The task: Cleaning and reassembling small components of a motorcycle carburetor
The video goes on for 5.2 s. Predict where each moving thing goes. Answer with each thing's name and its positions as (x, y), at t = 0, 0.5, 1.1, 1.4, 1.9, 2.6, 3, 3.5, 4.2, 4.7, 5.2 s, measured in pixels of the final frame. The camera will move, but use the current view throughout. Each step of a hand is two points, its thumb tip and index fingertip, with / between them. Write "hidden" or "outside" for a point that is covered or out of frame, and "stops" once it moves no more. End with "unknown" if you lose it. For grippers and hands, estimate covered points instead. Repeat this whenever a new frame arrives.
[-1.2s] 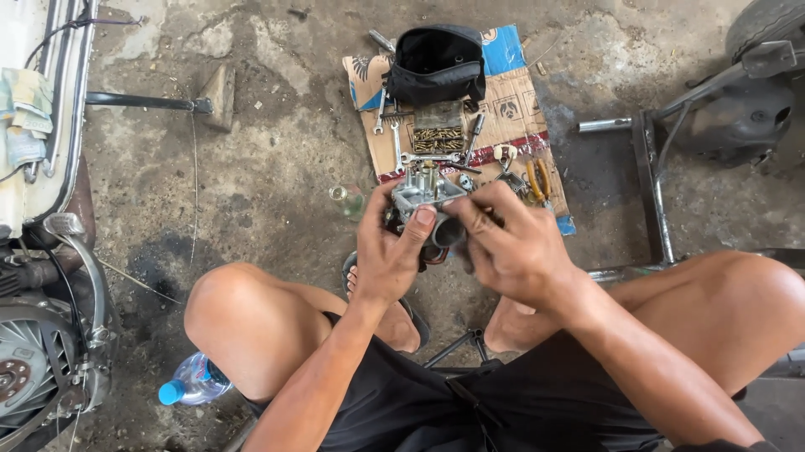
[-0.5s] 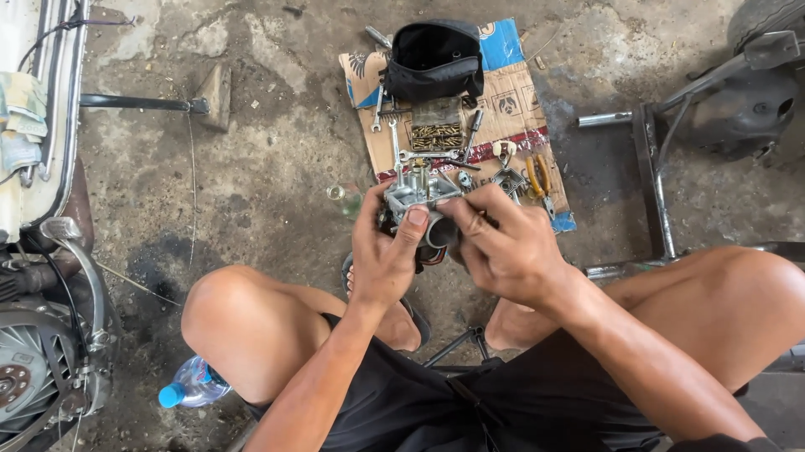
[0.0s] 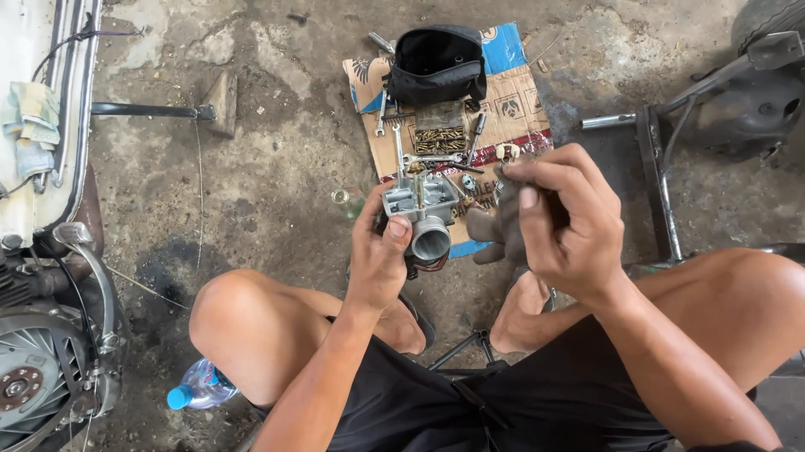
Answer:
dirty grey cloth rag: (499, 223) (469, 265) (460, 260) (471, 253) (469, 252) (469, 248) (467, 245) (486, 238) (497, 252) (497, 244) (499, 252)
left hand: (408, 215)/(417, 181) (430, 228)/(415, 179) (443, 238)/(393, 176) (433, 237)/(392, 177) (441, 232)/(399, 178) (432, 229)/(396, 181) (424, 228)/(391, 177) (358, 210)/(404, 182) (417, 204)/(421, 199) (426, 219)/(406, 195) (406, 206)/(412, 203)
right hand: (533, 185)/(507, 168) (480, 215)/(461, 214) (475, 217)/(455, 211) (470, 217)/(450, 215) (469, 217)/(446, 222) (475, 209)/(450, 213) (471, 207)/(450, 211) (501, 199)/(487, 196) (468, 222)/(466, 217) (458, 227)/(467, 219) (487, 211)/(499, 206)

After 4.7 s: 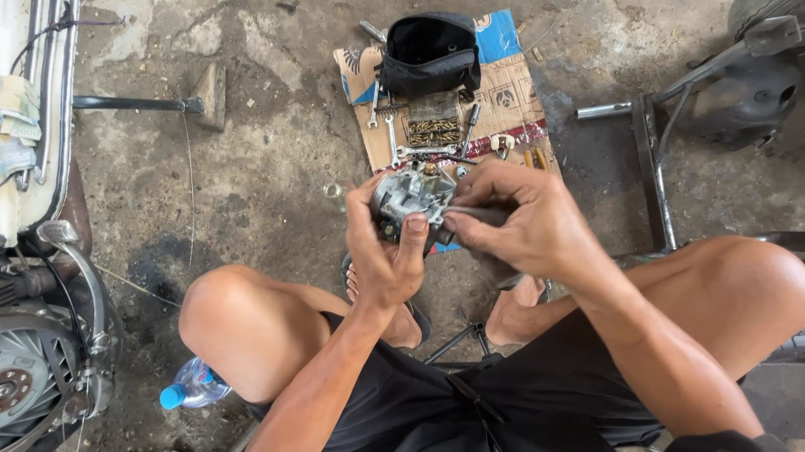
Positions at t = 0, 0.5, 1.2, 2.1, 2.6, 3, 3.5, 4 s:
silver metal carburetor body: (414, 205) (425, 210) (432, 221) (430, 219) (422, 218) (424, 233) (427, 240) (423, 230)
dirty grey cloth rag: (491, 239) (492, 246) (480, 240) (487, 233) (473, 219) (470, 223) (470, 213) (471, 230)
left hand: (417, 214)/(397, 189) (397, 201)/(404, 198) (420, 204)/(420, 206) (399, 197)/(410, 215) (398, 194)/(401, 211) (403, 195)/(415, 220) (409, 197)/(419, 227) (396, 203)/(405, 217)
right hand: (450, 221)/(460, 213) (480, 205)/(492, 200) (448, 225)/(445, 210) (469, 213)/(482, 196) (449, 222)/(430, 207) (470, 231)/(437, 238) (480, 214)/(450, 210) (480, 215)/(478, 192)

